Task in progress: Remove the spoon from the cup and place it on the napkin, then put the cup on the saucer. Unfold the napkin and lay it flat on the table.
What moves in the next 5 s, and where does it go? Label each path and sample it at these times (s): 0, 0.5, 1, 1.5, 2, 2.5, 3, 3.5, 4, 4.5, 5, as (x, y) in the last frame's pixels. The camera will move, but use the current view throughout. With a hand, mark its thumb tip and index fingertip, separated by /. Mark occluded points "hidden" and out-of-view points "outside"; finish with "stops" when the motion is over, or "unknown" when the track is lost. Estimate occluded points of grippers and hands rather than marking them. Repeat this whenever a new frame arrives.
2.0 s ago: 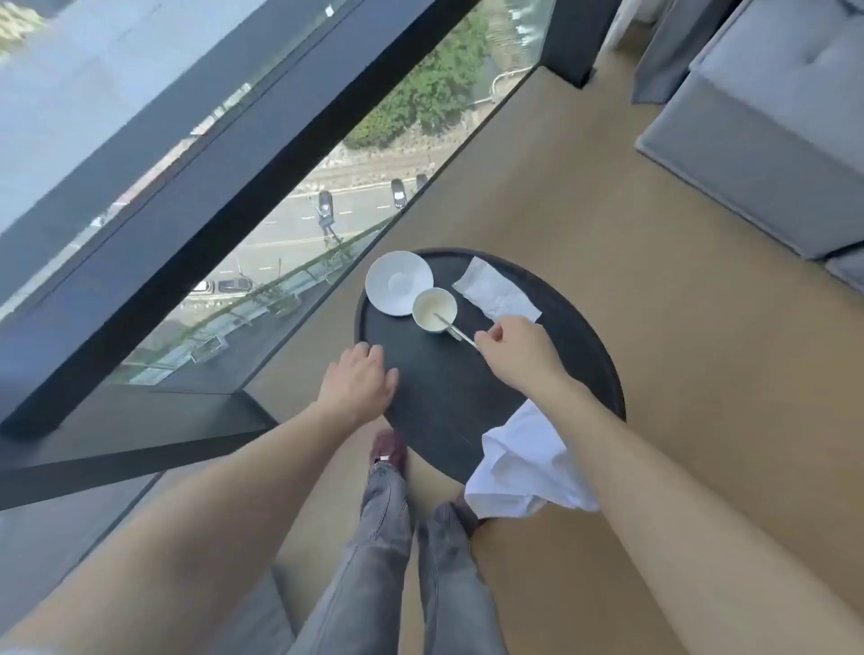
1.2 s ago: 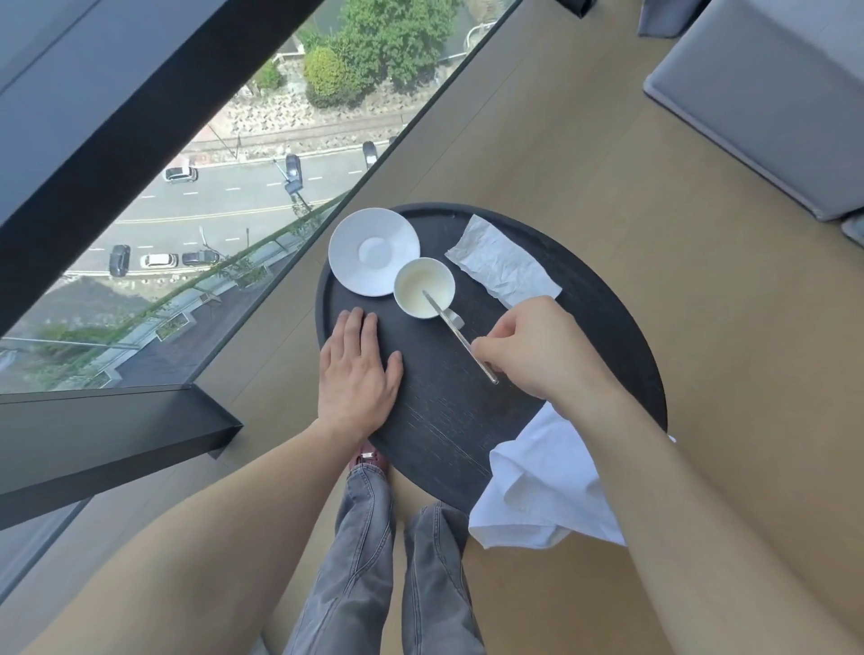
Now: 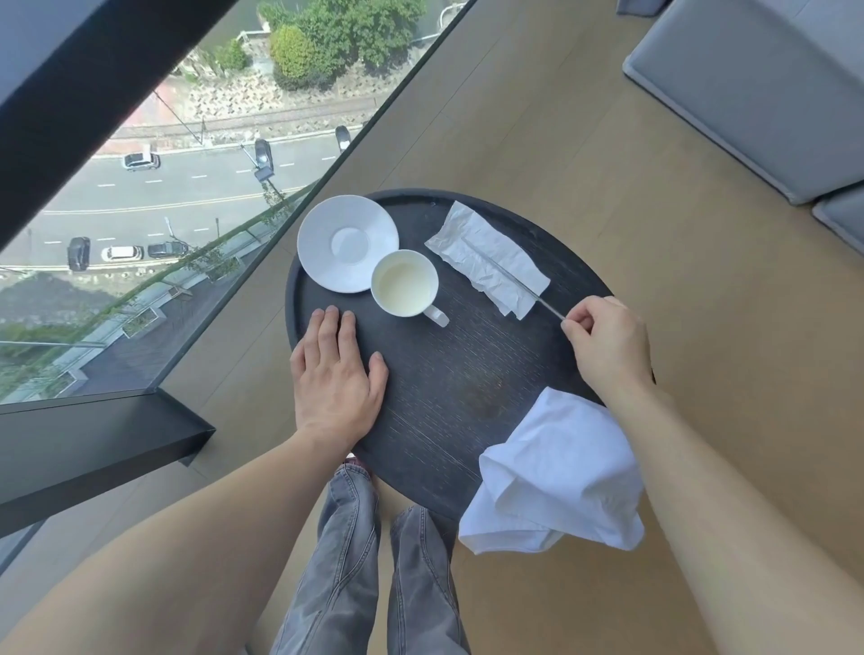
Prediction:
white cup: (405, 284) (405, 284) (405, 284) (399, 276) (352, 234) (343, 229) stops
white cloth napkin: (556, 477) (556, 477) (556, 477) (556, 477) (556, 477) (556, 477) (556, 477) (559, 465) (557, 489) (555, 497) (579, 546)
left hand: (373, 353)/(341, 317) (372, 354)/(340, 318) (374, 353)/(340, 318) (372, 354)/(339, 319) (370, 353)/(339, 320) (370, 352)/(340, 319) (370, 352)/(339, 315) (372, 355)/(340, 316) (509, 486)/(475, 488) (491, 454)/(487, 467) (539, 442)/(531, 449)
right hand: (574, 323)/(571, 330) (558, 320)/(558, 318) (431, 315)/(436, 315) (431, 303)/(432, 309) (382, 263)/(388, 273) (369, 258)/(377, 264) (453, 339)/(458, 336) (528, 493)/(546, 483) (569, 463)/(564, 475) (589, 430)/(586, 439) (557, 460)/(564, 450)

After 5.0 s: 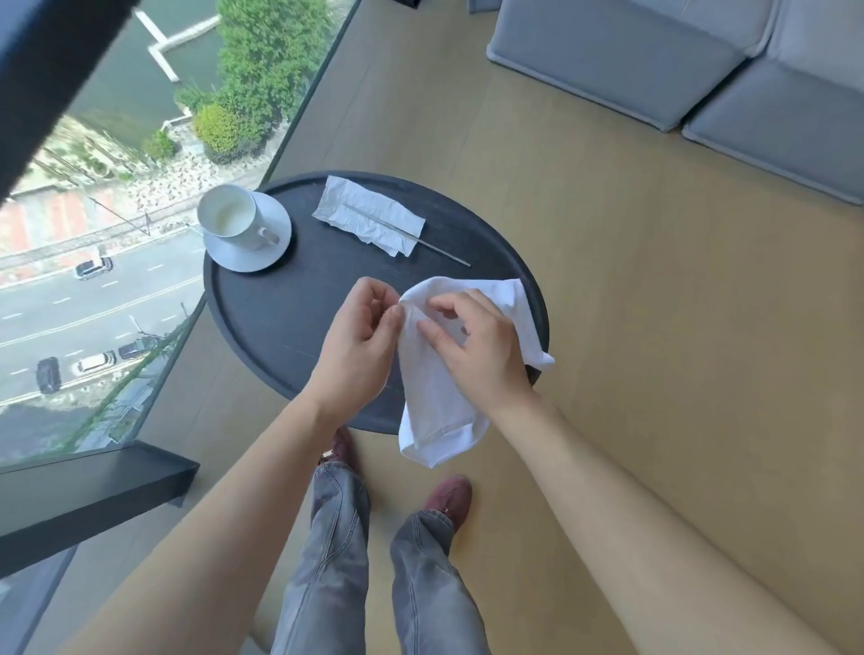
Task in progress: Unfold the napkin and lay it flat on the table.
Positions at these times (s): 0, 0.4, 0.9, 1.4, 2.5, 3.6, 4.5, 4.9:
white cloth napkin: (445, 371) (419, 377) (391, 411) (481, 342) (393, 331) (404, 320) stops
left hand: (398, 306)/(396, 315) (380, 313)/(385, 324) (391, 278)/(386, 284) (156, 241)/(92, 279) (195, 412)/(225, 425) (259, 283)/(255, 311) (270, 296)/(263, 301) (342, 337)/(317, 311)
right hand: (424, 322)/(432, 316) (438, 310)/(441, 318) (466, 303)/(517, 316) (720, 203)/(727, 230) (613, 338)/(598, 352) (526, 236)/(533, 256) (524, 237)/(524, 256) (532, 271)/(534, 289)

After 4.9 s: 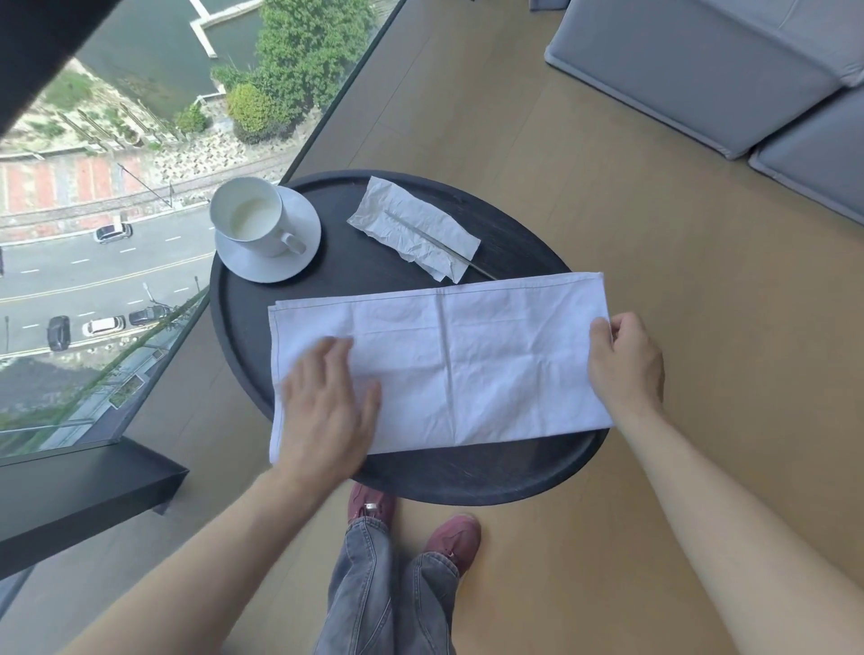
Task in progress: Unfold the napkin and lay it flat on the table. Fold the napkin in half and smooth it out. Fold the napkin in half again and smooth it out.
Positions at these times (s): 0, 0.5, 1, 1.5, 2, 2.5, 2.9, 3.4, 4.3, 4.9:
white cloth napkin: (448, 365) (442, 364) (482, 380) (473, 394) (411, 381) (399, 382) (398, 380) (398, 380) (424, 400) (472, 261)
left hand: (369, 380)/(340, 343) (468, 399)/(453, 344) (507, 413)/(481, 355) (523, 281)/(498, 325) (347, 325)/(347, 343) (314, 331)/(313, 339) (397, 387)/(385, 341) (395, 391)/(358, 342) (401, 327)/(376, 331) (358, 241)/(357, 248)
right hand: (605, 322)/(604, 342) (603, 333)/(610, 348) (647, 356)/(648, 382) (527, 381)/(515, 351) (371, 462)/(361, 448) (337, 470)/(322, 462) (417, 383)/(421, 343) (437, 373)/(451, 330) (487, 327)/(481, 322) (593, 263)/(588, 269)

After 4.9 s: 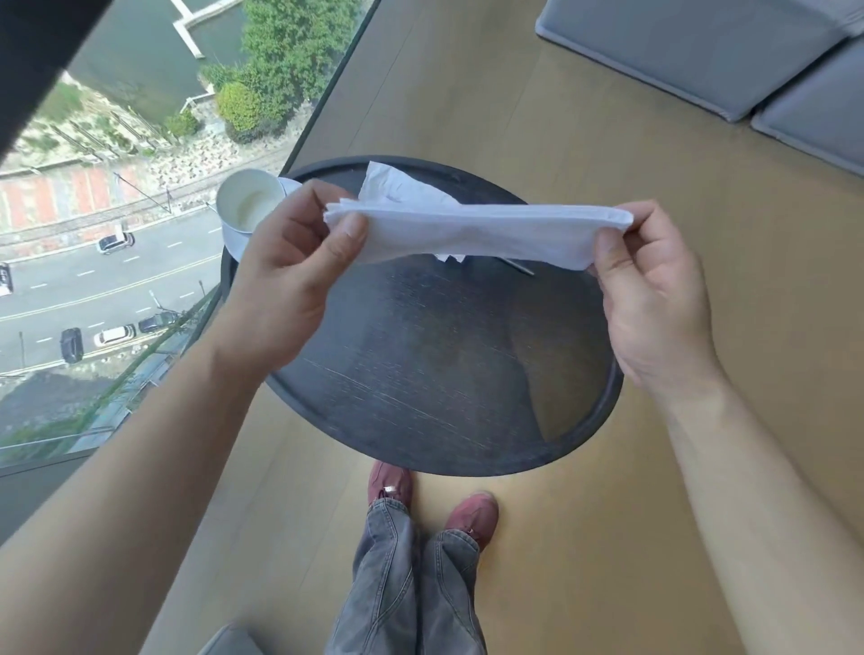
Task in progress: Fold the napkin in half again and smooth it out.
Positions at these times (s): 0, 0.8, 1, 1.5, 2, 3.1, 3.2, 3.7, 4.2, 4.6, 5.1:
white cloth napkin: (478, 232) (441, 366) (441, 364) (443, 361) (447, 363) (504, 362) (506, 362) (463, 355) (459, 359) (455, 363) (449, 375)
left hand: (365, 220)/(365, 226) (369, 327)/(360, 343) (370, 320)/(359, 340) (435, 381)/(431, 339) (440, 391)/(437, 337) (502, 392)/(490, 334) (486, 388)/(474, 330) (426, 373)/(414, 325) (454, 381)/(437, 326) (437, 370)/(428, 323) (432, 345)/(427, 321)
right hand: (597, 226)/(592, 232) (520, 342)/(523, 362) (519, 338)/(520, 355) (478, 388)/(484, 339) (499, 388)/(531, 351) (583, 375)/(571, 370) (579, 374)/(568, 367) (438, 379)/(444, 356) (482, 377)/(484, 338) (466, 383)/(483, 331) (470, 341)/(470, 330)

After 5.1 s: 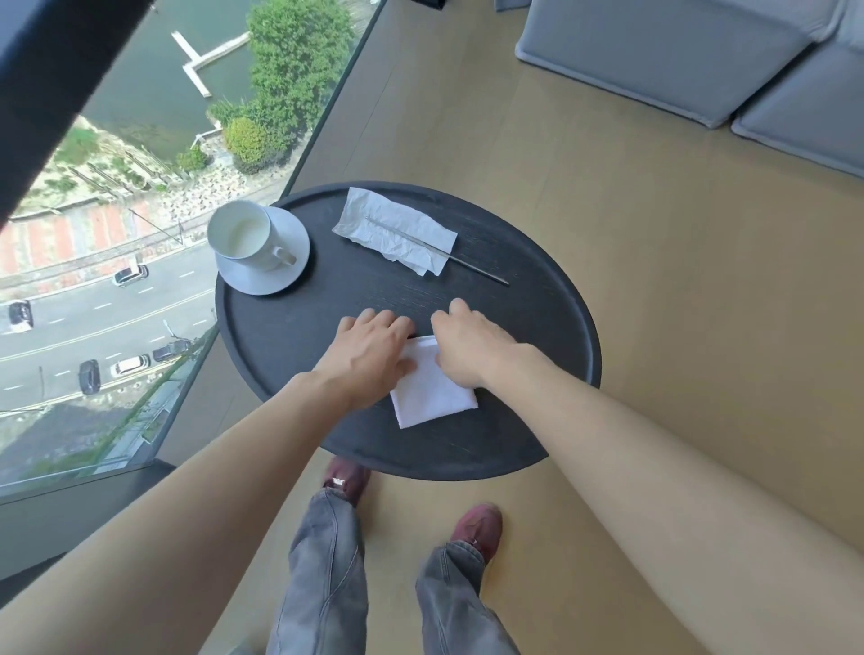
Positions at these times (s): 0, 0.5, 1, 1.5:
white cloth napkin: (431, 382) (368, 314) (358, 301) (354, 285)
left hand: (413, 355)/(409, 332) (336, 289)/(340, 270) (356, 337)/(355, 294) (344, 312)/(349, 269)
right hand: (449, 349)/(448, 339) (395, 291)/(387, 289) (376, 342)/(388, 299) (357, 323)/(382, 286)

